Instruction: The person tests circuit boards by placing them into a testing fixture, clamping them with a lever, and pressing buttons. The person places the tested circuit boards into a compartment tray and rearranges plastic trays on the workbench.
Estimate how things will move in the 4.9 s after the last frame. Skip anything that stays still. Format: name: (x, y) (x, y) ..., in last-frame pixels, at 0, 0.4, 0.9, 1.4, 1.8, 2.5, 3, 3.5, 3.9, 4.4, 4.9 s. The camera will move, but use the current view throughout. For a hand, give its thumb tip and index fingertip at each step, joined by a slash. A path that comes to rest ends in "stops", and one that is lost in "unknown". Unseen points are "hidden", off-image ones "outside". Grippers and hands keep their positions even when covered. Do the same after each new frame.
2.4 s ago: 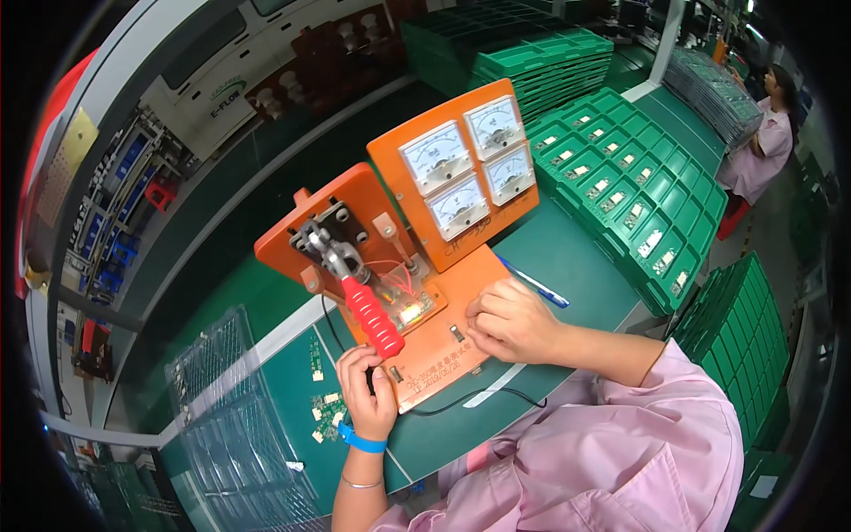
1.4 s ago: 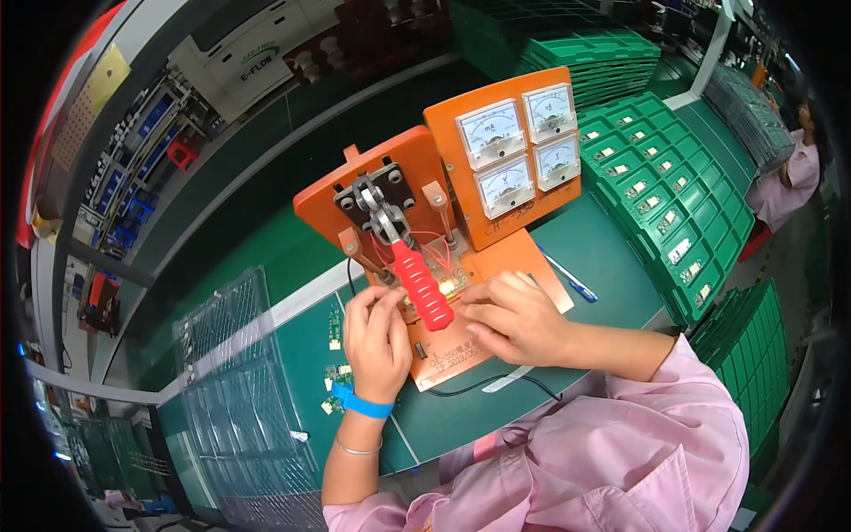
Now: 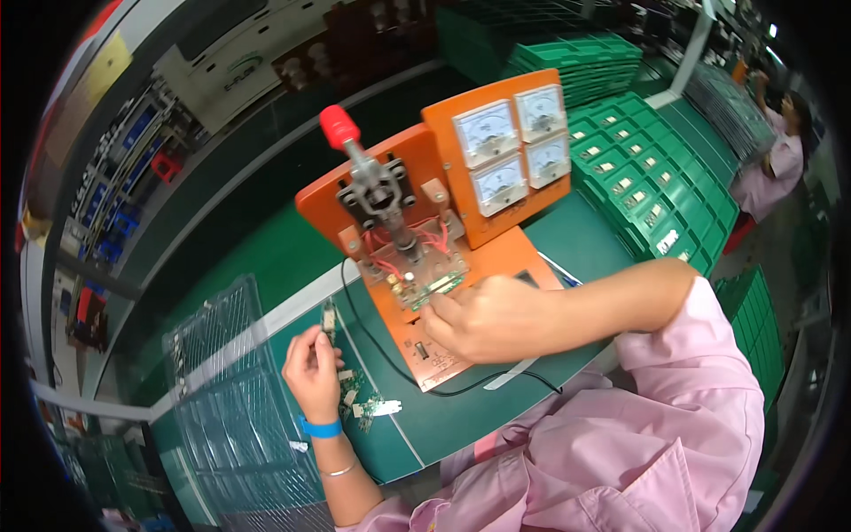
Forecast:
red-handled clamp lever: (339, 128) (339, 128) (339, 128) (339, 128) (339, 128) (339, 128) (342, 118) (427, 276) stops
small green circuit board: (436, 289) (589, 229) (677, 191) stops
small green circuit board: (328, 321) (362, 342) (405, 310) (426, 288) (429, 290) (434, 292) (446, 284) stops
left hand: (322, 339)/(321, 332) (350, 350)/(354, 339) (377, 325)/(377, 315) (403, 307)/(400, 292) (402, 307)/(400, 300) (408, 307)/(398, 292) (387, 333)/(382, 325) (409, 345)/(411, 336) (403, 347)/(408, 337) (405, 346)/(409, 336) (392, 320)/(395, 299)
right hand: (444, 313)/(447, 309) (557, 214)/(551, 205) (667, 190)/(667, 187) (468, 311)/(456, 277) (469, 326)/(453, 288) (465, 323)/(455, 285) (312, 106)/(330, 107) (503, 312)/(492, 299) (498, 308)/(499, 302) (435, 300)/(418, 284) (464, 331)/(453, 317)

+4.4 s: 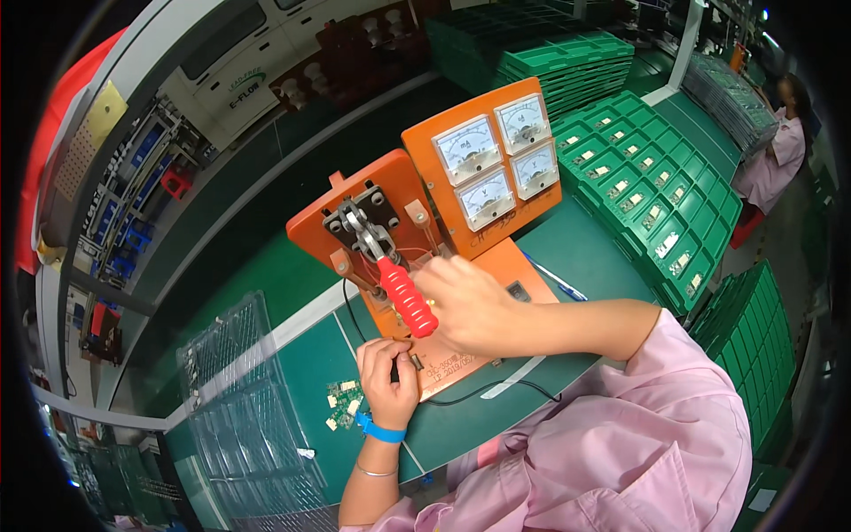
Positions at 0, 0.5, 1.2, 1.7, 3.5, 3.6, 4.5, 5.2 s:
red-handled clamp lever: (407, 298) (407, 298) (407, 298) (409, 295) (413, 285) (416, 287) (321, 154) (321, 154)
small green circuit board: (437, 299) (437, 299) (437, 299) hidden hidden hidden hidden (692, 196)
left hand: (404, 357)/(408, 348) (389, 333)/(392, 313) (396, 337)/(403, 317) (380, 334)/(382, 312) (395, 331)/(401, 309) (394, 331)/(400, 308) (332, 378)/(328, 368) (318, 370)/(314, 362)
right hand: (428, 314)/(411, 299) (457, 343)/(445, 330) (467, 321)/(448, 289) (421, 324)/(384, 315) (440, 324)/(405, 323) (439, 325)/(404, 326) (424, 327)/(427, 322) (685, 204)/(681, 199)

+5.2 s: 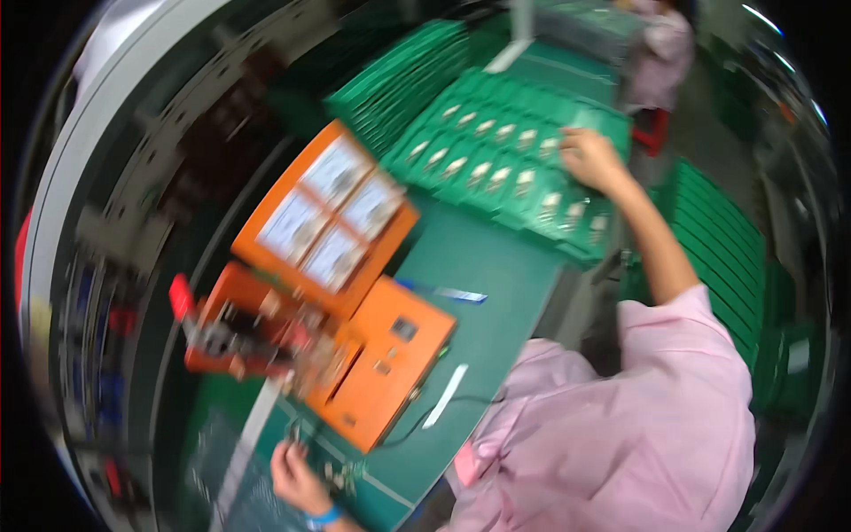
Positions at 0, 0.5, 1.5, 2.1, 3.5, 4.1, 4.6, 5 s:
red-handled clamp lever: (181, 297) (181, 297) (277, 384) stops
small green circuit board: (295, 436) (336, 366) hidden (331, 364) stops
left hand: (290, 450)/(285, 444) (340, 390)/(335, 380) (351, 428)/(347, 411) (353, 423)/(352, 412) (322, 400)/(319, 381) (324, 405)/(319, 386) (322, 396)/(318, 377) (325, 397)/(319, 379)
right hand: (567, 153)/(563, 149) (389, 351)/(372, 337) (342, 428)/(321, 416) (407, 347)/(401, 342) (391, 382)/(381, 375) (374, 366)/(351, 356) (378, 349)/(352, 338) (376, 349)/(351, 337)

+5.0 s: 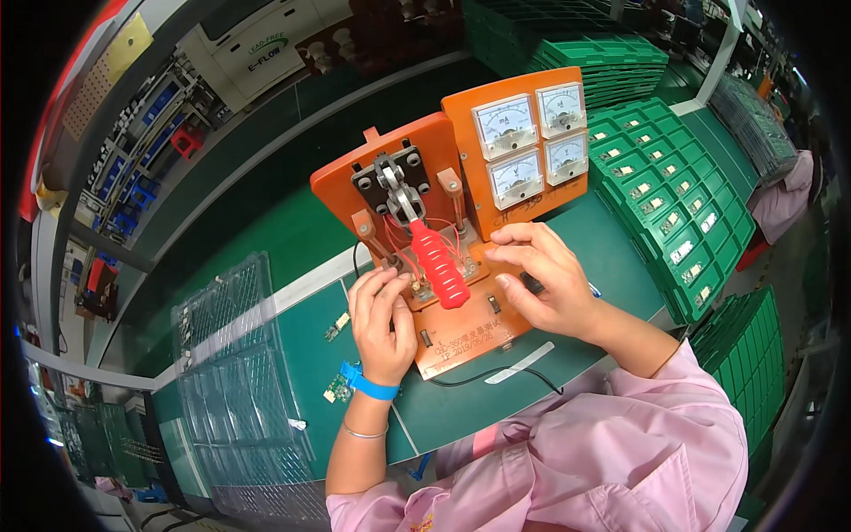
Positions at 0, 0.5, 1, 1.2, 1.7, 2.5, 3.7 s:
red-handled clamp lever: (439, 265) (439, 265) (435, 262) (374, 167) (436, 264) stops
small green circuit board: (464, 269) (464, 269) (464, 269) (464, 269) (455, 272) (722, 236) (720, 242)
small green circuit board: (338, 326) (338, 326) (338, 326) (338, 326) (336, 305) (359, 311) (447, 281)
left hand: (403, 303)/(412, 282) (398, 303)/(407, 289) (388, 306)/(398, 286) (327, 318)/(325, 301) (324, 325)/(325, 316) (331, 331)/(330, 321) (433, 320)/(425, 289)
right hand: (502, 282)/(491, 257) (486, 274)/(471, 235) (460, 296)/(428, 287) (380, 173)/(346, 147) (450, 318)/(456, 309) (726, 236)/(725, 228) (478, 295)/(478, 272)

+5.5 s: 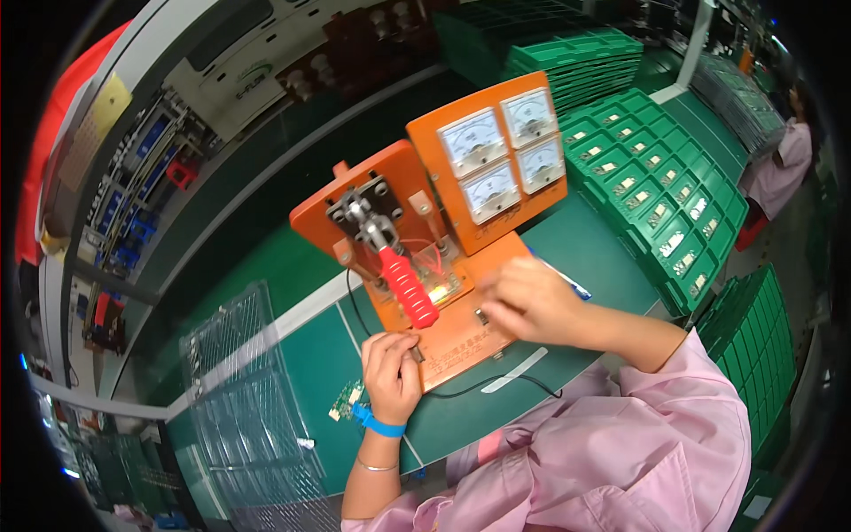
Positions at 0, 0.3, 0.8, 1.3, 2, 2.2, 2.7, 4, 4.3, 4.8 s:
red-handled clamp lever: (407, 287) (407, 287) (407, 287) (407, 287) (407, 287) (407, 287) (406, 290) (321, 151) stops
small green circuit board: (440, 291) (440, 291) (440, 291) (440, 291) (440, 291) (440, 291) hidden (682, 155) (701, 177) (708, 182)
small green circuit board: hidden hidden hidden hidden hidden hidden hidden (324, 376) (329, 371) (410, 306)
left hand: (407, 353)/(414, 341) (408, 356)/(415, 344) (389, 337)/(389, 317) (395, 326)/(400, 307) (399, 322)/(406, 308) (398, 323)/(403, 308) (362, 325)/(364, 307) (318, 377)/(317, 376) (320, 383)/(318, 374) (393, 324)/(388, 323)
right hand: (482, 307)/(483, 298) (427, 310)/(415, 296) (450, 313)/(441, 299) (479, 310)/(472, 304) (483, 287)/(465, 261) (468, 286)/(442, 258) (429, 310)/(388, 311) (682, 162)/(678, 155) (702, 183)/(698, 180) (635, 198)/(628, 184)

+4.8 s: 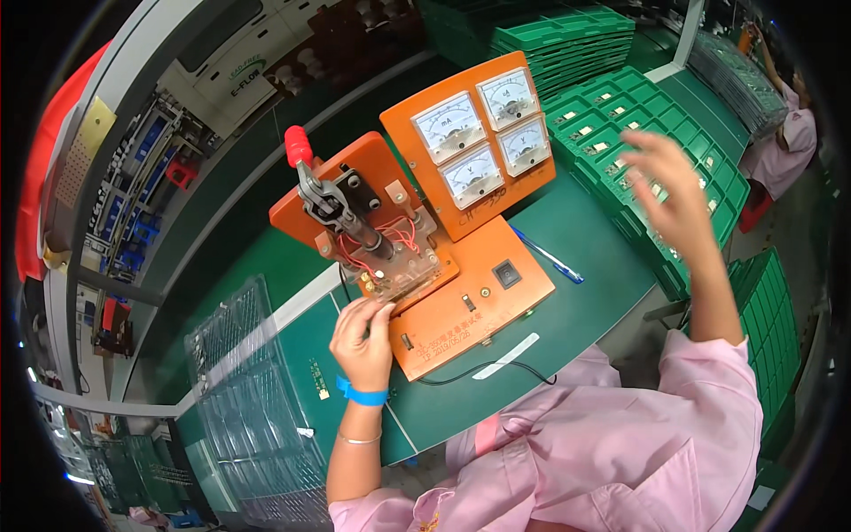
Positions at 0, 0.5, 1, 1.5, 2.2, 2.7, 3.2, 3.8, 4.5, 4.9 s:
red-handled clamp lever: (298, 146) (298, 146) (298, 146) (374, 254) (388, 275) (388, 275) (388, 275) (388, 275) (391, 264) (296, 140)
small green circuit board: (406, 289) (429, 277) stops
left hand: (388, 307)/(384, 306) (405, 293)/(397, 285) (399, 319)/(394, 300) (391, 340)/(395, 329) (397, 335)/(401, 327) (398, 336)/(401, 326) (394, 333)/(395, 322) (386, 305)/(389, 292) (329, 320)/(327, 300) (324, 390)/(314, 383)
right hand: (636, 179)/(628, 165) (466, 292)/(463, 275) (452, 267)/(458, 246) (395, 319)/(350, 290) (488, 290)/(490, 283) (446, 289)/(443, 277) (423, 296)/(411, 283) unknown

